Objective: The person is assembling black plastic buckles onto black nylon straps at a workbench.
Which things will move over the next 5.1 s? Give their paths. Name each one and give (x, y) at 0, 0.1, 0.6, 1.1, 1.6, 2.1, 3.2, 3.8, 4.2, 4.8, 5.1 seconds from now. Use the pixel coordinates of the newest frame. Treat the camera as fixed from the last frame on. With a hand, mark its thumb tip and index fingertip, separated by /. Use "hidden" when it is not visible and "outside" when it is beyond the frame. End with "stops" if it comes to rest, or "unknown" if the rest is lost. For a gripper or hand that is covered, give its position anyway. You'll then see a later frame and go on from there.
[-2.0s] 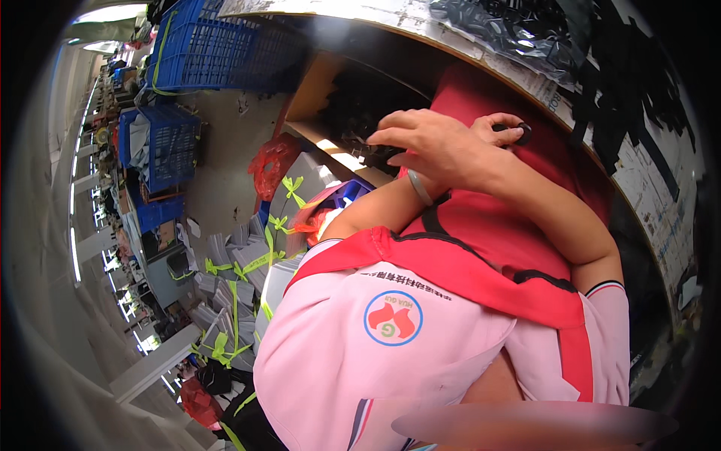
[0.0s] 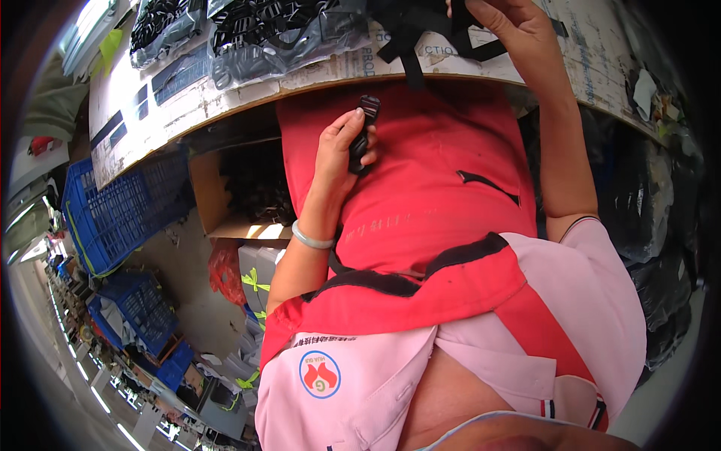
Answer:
handful of black plastic buckles: (358, 152) (359, 151) (350, 129) (355, 141) (360, 153) (344, 133) (343, 153) (329, 168) (320, 180) (349, 173) (351, 161)
black plastic buckle: (368, 107) (366, 100) (371, 97) (373, 98) (369, 110) (374, 113) (379, 130) (365, 150) (352, 168) hidden hidden
black nylon strap: (462, 28) (457, 69) (412, 121) (408, 127) (399, 128) (390, 125) (380, 145) (363, 139) (350, 152) hidden hidden
left hand: (360, 111)/(368, 117) (361, 110)/(369, 111) (375, 111)/(373, 96) (366, 116)/(368, 98) (362, 108)/(372, 114) (372, 117)/(371, 108) (374, 137)/(373, 127) (359, 159)/(359, 151) (344, 170)/(346, 164) (368, 178)/(344, 129) (370, 166)/(348, 116)
right hand: (461, 12)/(462, 7) (440, 47)/(429, 44) (388, 96)/(391, 115) (392, 88)/(379, 97) (383, 106)/(378, 99) (388, 110)/(394, 110) (388, 120)/(384, 123) (369, 122)/(373, 114) (358, 129)/(356, 122) (356, 168)/(352, 164) (362, 149)/(363, 144)

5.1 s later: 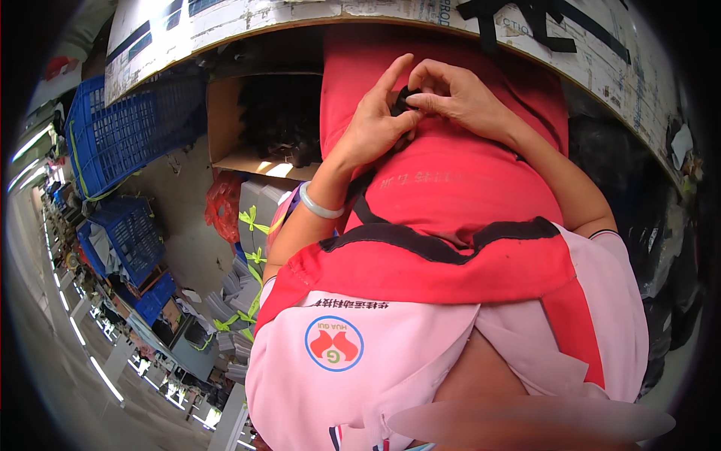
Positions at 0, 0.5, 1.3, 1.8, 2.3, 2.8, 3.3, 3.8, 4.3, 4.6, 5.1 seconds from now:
handful of black plastic buckles: (400, 105) (399, 115) (406, 107) (401, 74) (404, 85) (406, 95) (346, 114) (292, 137) (249, 160) (335, 121) (387, 113)
black plastic buckle: hidden (421, 75) (423, 64) (427, 52) (434, 58) (428, 51) (435, 59) (448, 93) hidden hidden hidden
black nylon strap: hidden hidden (536, 7) (478, 99) (470, 93) (451, 46) (439, 77) (445, 87) hidden hidden hidden
black nylon strap: hidden hidden hidden hidden hidden hidden hidden hidden (478, 6) (476, 10) (488, 57)
left hand: (420, 114)/(407, 59) (418, 81)/(420, 75) (421, 65)/(429, 67) (428, 62)/(431, 54) (429, 67)/(430, 54) (420, 49)/(426, 55) (427, 68)/(428, 55) (436, 101)/(444, 87) (230, 130)/(240, 117) (320, 92)/(335, 75) (388, 63)/(400, 63)
right hand: (416, 95)/(417, 90) (453, 77)/(452, 68) outside (450, 58)/(449, 76) (451, 45)/(437, 53) (464, 44)/(457, 42) (454, 53)/(446, 57) (458, 66)/(453, 66) (451, 60)/(450, 51) (479, 20)/outside (460, 30)/(456, 12)

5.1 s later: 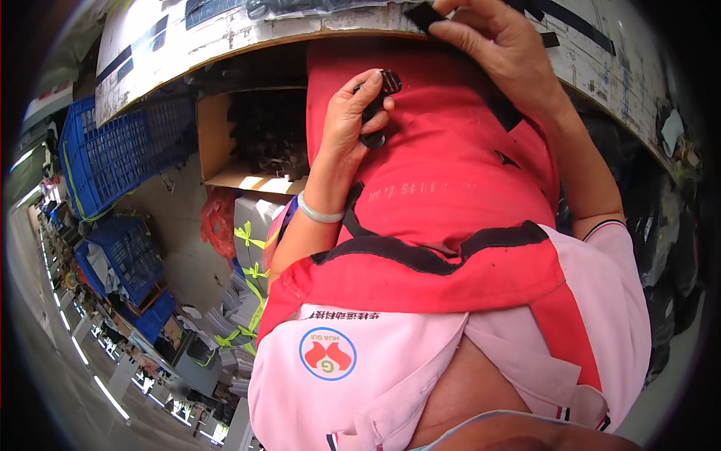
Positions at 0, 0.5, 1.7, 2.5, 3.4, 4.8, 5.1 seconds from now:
handful of black plastic buckles: (373, 126) (373, 89) (386, 118) hidden (296, 154) (407, 122) (396, 117)
black plastic buckle: (389, 82) (402, 75) (407, 65) (425, 93) hidden hidden hidden
black nylon strap: (471, 65) (443, 101) (424, 70) (424, 97) hidden hidden hidden
left hand: (372, 75)/(384, 74) (399, 77)/(403, 77) (401, 64)/(405, 67) (415, 100)/(421, 89) (269, 108)/(293, 100) (415, 100)/(421, 95) (409, 88)/(416, 98)
right hand: (442, 38)/(436, 20) (420, 71)/(417, 69) (447, 49)/(438, 41) (435, 73)/(429, 76) (377, 119)/(373, 120) (430, 101)/(427, 103) (477, 60)/(470, 41)

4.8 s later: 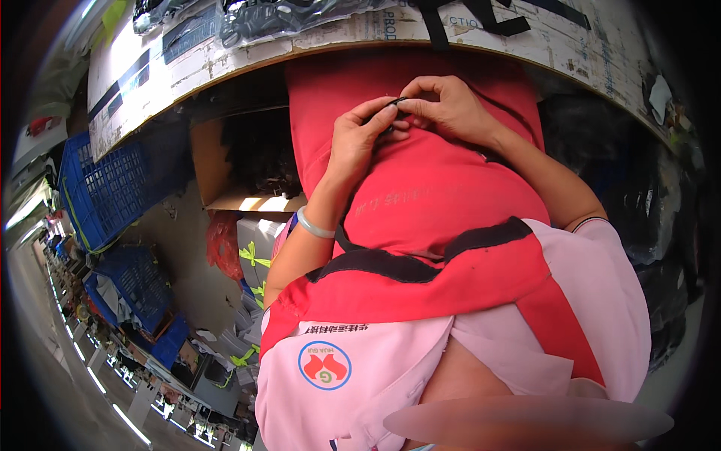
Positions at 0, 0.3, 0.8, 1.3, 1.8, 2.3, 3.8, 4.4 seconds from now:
handful of black plastic buckles: (385, 130) (373, 127) (370, 117) (364, 108) (373, 120) (356, 100) (279, 143) hidden
black plastic buckle: (395, 104) (389, 97) (382, 77) (388, 78) (385, 84) (387, 81) hidden hidden
black nylon strap: (434, 27) (433, 30) (413, 102) (411, 100) (408, 110) (402, 97) hidden hidden
black nylon strap: hidden hidden hidden hidden hidden hidden outside (389, 102)
left hand: (390, 107)/(396, 102) (381, 96)/(390, 106) (378, 84)/(385, 78) (389, 93)/(384, 79) (372, 83)/(388, 78) (385, 83)/(386, 76) (278, 135)/(271, 118) (350, 86)/(362, 81)
right hand: (404, 106)/(402, 108) (444, 57)/(434, 39) (409, 80)/(406, 83) (400, 72)/(401, 87) (398, 86)/(394, 80) (404, 85)/(407, 83) (416, 4)/outside (375, 86)/(369, 86)

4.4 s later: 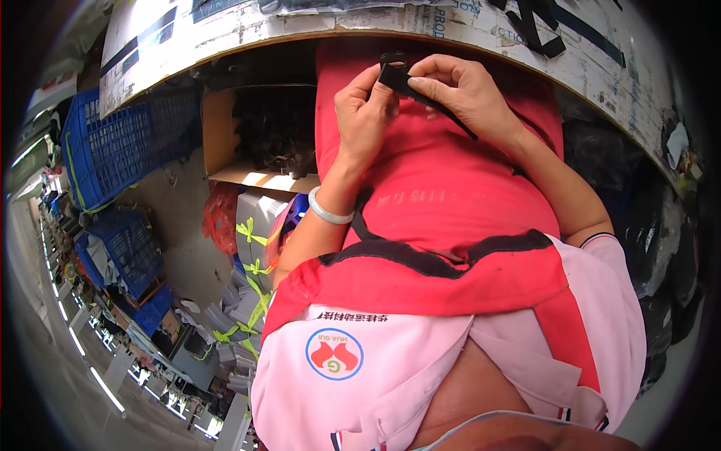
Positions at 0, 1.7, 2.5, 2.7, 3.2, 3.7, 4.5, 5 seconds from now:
handful of black plastic buckles: hidden (377, 99) (368, 96) (366, 97) (369, 109) (380, 117) (376, 128) hidden
black plastic buckle: (392, 62) (405, 79) (409, 73) (407, 75) (406, 90) (420, 107) (422, 118) hidden
black nylon strap: (428, 99) (445, 102) (415, 89) (411, 90) (410, 108) (420, 126) (422, 116) hidden
left hand: (391, 75)/(403, 72) (403, 92)/(407, 80) (403, 81)/(404, 69) (401, 82)/(399, 69) (402, 97)/(399, 86) (416, 114)/(419, 103) (413, 125)/(416, 116) (267, 146)/(263, 130)
right hand: (417, 80)/(409, 79) (414, 72)/(402, 74) (421, 79)/(423, 84) (423, 78)/(421, 80) (421, 77)/(412, 84) (428, 102)/(430, 112) (431, 87)/(426, 91) (393, 100)/(391, 99)

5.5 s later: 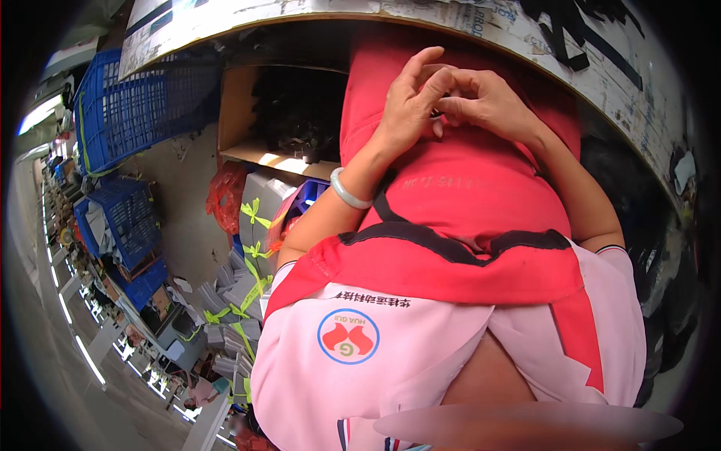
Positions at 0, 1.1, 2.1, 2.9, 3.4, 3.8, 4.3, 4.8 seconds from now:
black plastic buckle: (436, 110) (462, 65) (462, 65) (463, 71) (458, 59) (462, 69) (470, 82) (459, 94)
black nylon strap: (576, 62) (502, 106) (491, 103) (494, 100) (470, 69) (473, 92) (469, 95) (458, 87)
left hand: (447, 73)/(441, 53) (469, 76)/(467, 65) (457, 77)/(454, 68) (459, 85)/(457, 73) (452, 59)/(459, 63) (458, 71)/(459, 64) (459, 91)/(464, 76) (450, 102)/(456, 89)
right hand: (441, 106)/(439, 103) (490, 80)/(491, 91) (480, 68)/(476, 52) (473, 57)/(461, 60) (486, 71)/(480, 66) (478, 77)/(481, 87) (483, 67)/(472, 74) (466, 72)/(468, 65)

